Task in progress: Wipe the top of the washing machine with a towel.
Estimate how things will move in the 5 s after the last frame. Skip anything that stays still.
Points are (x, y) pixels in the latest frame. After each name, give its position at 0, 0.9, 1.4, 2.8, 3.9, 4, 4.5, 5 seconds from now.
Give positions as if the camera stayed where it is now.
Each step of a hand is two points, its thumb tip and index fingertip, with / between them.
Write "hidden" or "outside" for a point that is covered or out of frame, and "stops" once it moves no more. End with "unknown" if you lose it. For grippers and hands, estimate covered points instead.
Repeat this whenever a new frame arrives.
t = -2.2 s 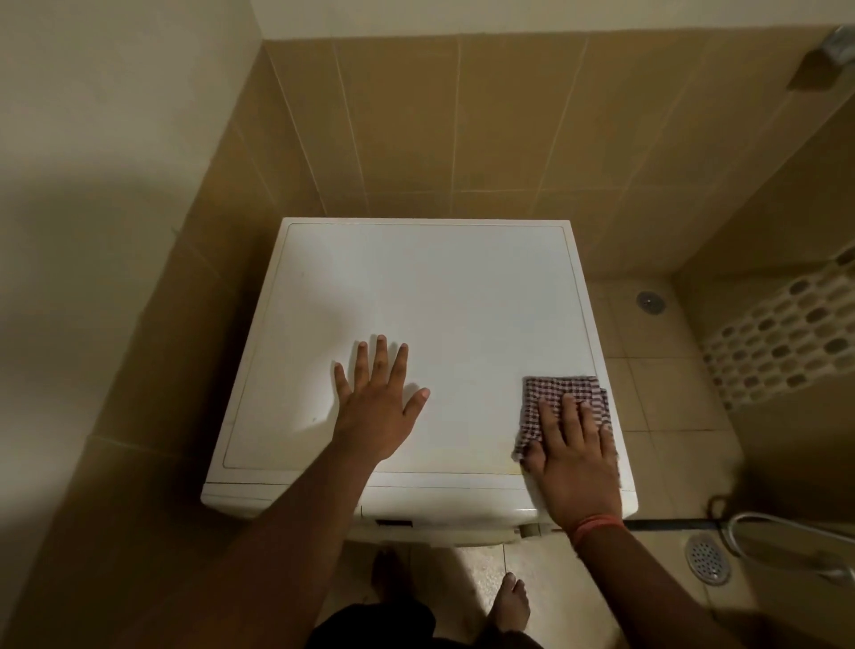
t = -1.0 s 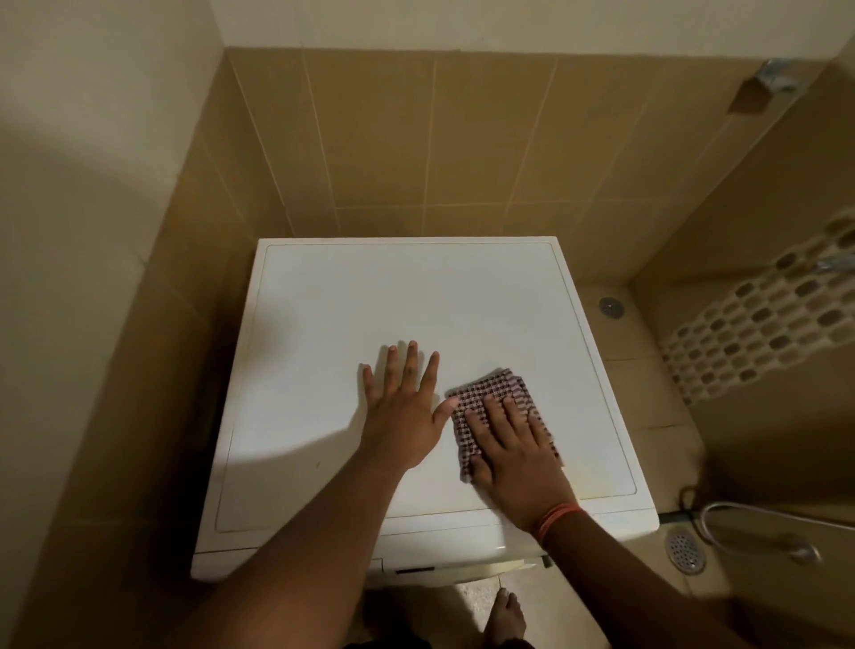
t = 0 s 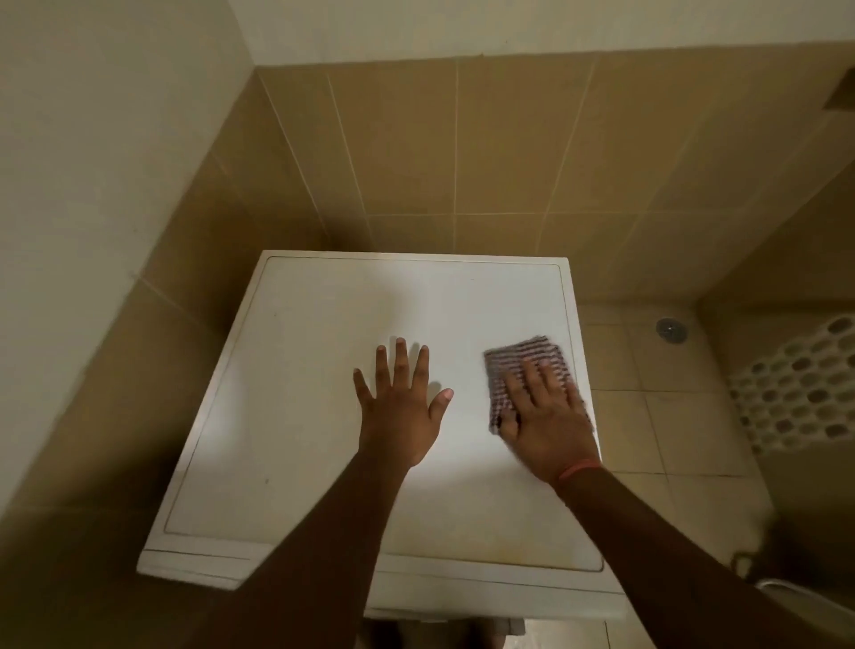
checkered towel: (533, 384) (490, 310) (449, 293) (451, 434) (404, 500) (388, 504) (331, 523) (309, 484)
left hand: (445, 385)/(419, 345) (437, 368)/(407, 329) (432, 362)/(404, 321) (372, 415)/(339, 368) (292, 453)/(271, 402) (278, 459)/(256, 412) (226, 484)/(203, 440) (207, 470)/(187, 427)
right hand: (508, 413)/(512, 375) (457, 333)/(463, 297) (425, 320)/(422, 284) (422, 474)/(426, 428) (374, 553)/(380, 500) (353, 555)/(359, 503) (311, 579)/(308, 528) (277, 529)/(288, 483)

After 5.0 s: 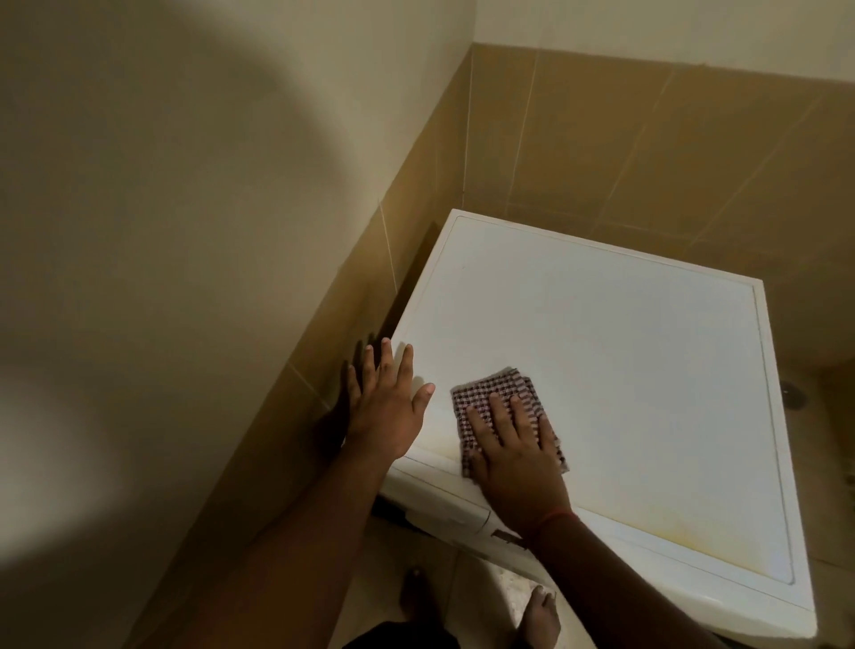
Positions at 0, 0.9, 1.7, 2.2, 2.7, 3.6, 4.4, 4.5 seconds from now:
checkered towel: (504, 420) (428, 390) (530, 346) (581, 383) (594, 357) (490, 347) (482, 266) (484, 263)
left hand: (428, 381)/(405, 342) (414, 366)/(397, 330) (430, 350)/(410, 316) (498, 347)/(474, 309) (544, 359)/(511, 322) (479, 348)/(443, 317) (438, 325)/(418, 310) (438, 323)/(418, 306)
right hand: (474, 451)/(479, 415) (398, 440)/(394, 406) (503, 368)/(506, 342) (552, 416)/(553, 381) (579, 383)/(566, 353) (472, 396)/(456, 362) (458, 284)/(458, 260) (455, 277)/(458, 254)

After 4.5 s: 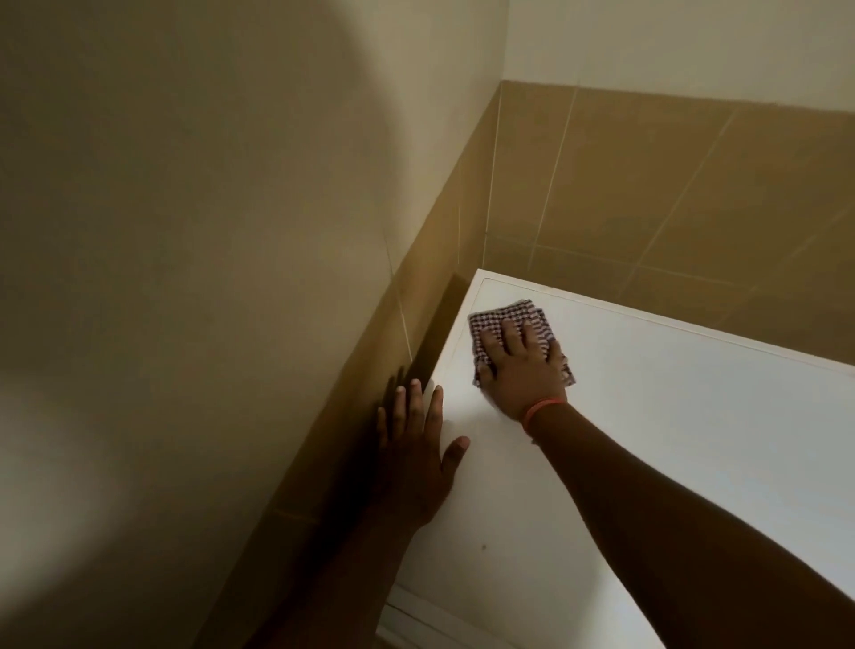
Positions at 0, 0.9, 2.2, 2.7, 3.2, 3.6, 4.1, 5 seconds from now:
checkered towel: (517, 344) (539, 302) (720, 406) (718, 456) (629, 504) (552, 482) (410, 517) (497, 288)
left hand: (461, 428)/(437, 396) (488, 423)/(462, 386) (596, 471)/(553, 418) (655, 505)/(601, 439) (568, 559)/(511, 489) (477, 573)/(425, 512) (417, 590)/(376, 524) (449, 502)/(409, 442)
right hand: (481, 361)/(485, 330) (504, 306)/(519, 280) (684, 430)/(680, 396) (683, 495)/(673, 453) (613, 568)/(587, 514) (521, 533)/(509, 486) (425, 597)/(385, 584) (466, 300)/(474, 271)

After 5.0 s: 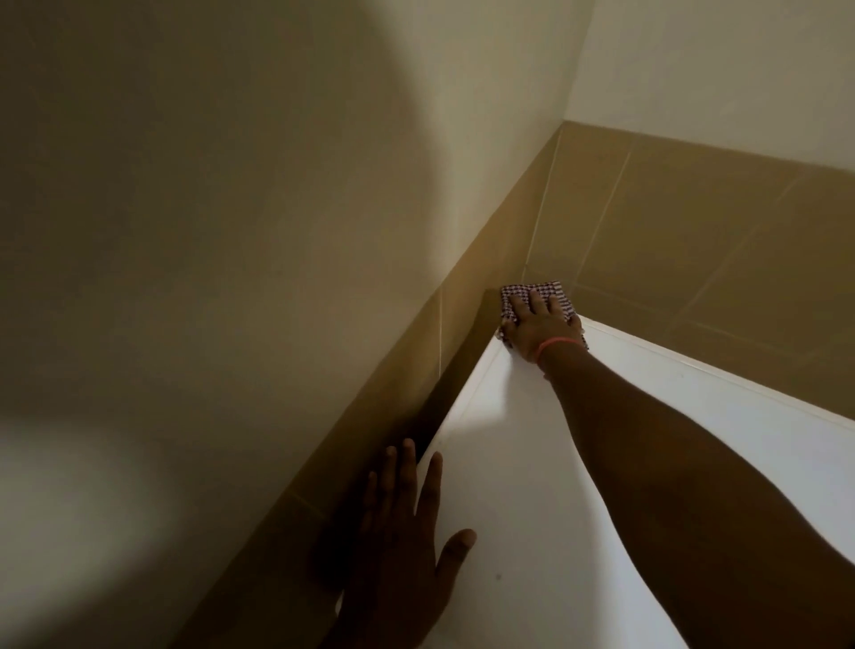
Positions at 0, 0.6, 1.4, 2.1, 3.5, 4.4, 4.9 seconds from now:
checkered towel: (538, 313) (732, 377) outside outside outside (366, 593) (361, 609)
left hand: (469, 519)/(434, 451) (599, 478)/(559, 411) outside/(787, 472) outside outside/(410, 559) outside/(297, 618) outside
right hand: (506, 320)/(517, 293) (702, 375)/(710, 351) outside outside outside outside/(335, 602) outside/(336, 648)

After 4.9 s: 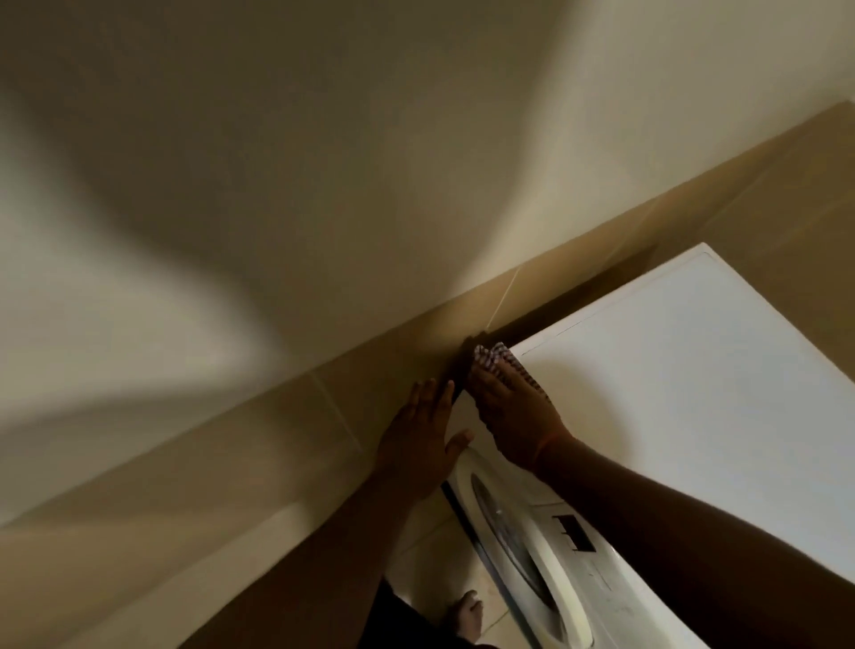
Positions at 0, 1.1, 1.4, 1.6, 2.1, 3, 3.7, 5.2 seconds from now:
checkered towel: (504, 372) (488, 392) (484, 409) (478, 399) (473, 386) (509, 422) (547, 479) (553, 500)
left hand: (471, 429)/(447, 379) (441, 451)/(408, 405) (424, 458)/(393, 411) (427, 462)/(396, 413) (420, 456)/(388, 413) (456, 464)/(421, 411) (455, 476)/(414, 427) (506, 511)/(479, 446)
right hand: (496, 419)/(477, 384) (505, 438)/(469, 406) (517, 455)/(472, 427) (504, 447)/(467, 416) (486, 430)/(459, 395) (520, 485)/(493, 440) (549, 533)/(509, 492) (572, 546)/(541, 507)

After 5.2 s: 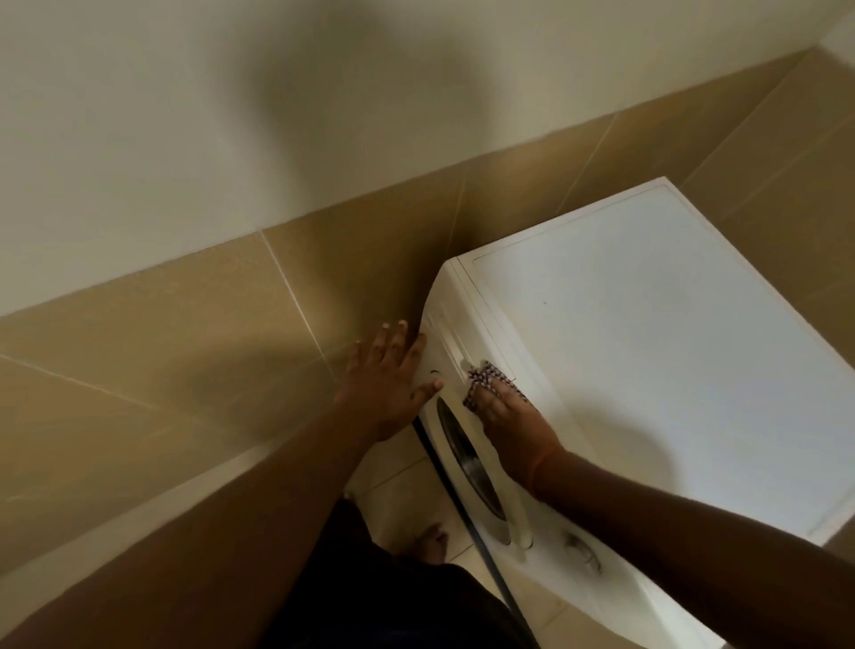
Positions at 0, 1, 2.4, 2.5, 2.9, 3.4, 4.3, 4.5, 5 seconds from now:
checkered towel: (493, 389) (542, 446) (551, 439) (557, 443) (587, 487) (647, 574) (591, 605) (598, 594) (634, 601)
left hand: (438, 377)/(421, 328) (453, 368)/(458, 320) (537, 422)/(538, 363) (548, 423)/(548, 362) (567, 416)/(565, 352) (599, 410)/(608, 362) (631, 424)/(665, 389) (644, 438)/(669, 399) (637, 454)/(667, 414)
right hand: (506, 428)/(482, 397) (559, 495)/(525, 449) (539, 476)/(529, 432) (542, 483)/(535, 435) (571, 525)/(560, 479) (620, 611)/(655, 539) (579, 596)/(586, 599) (605, 602)/(604, 601) (639, 608)/(662, 645)

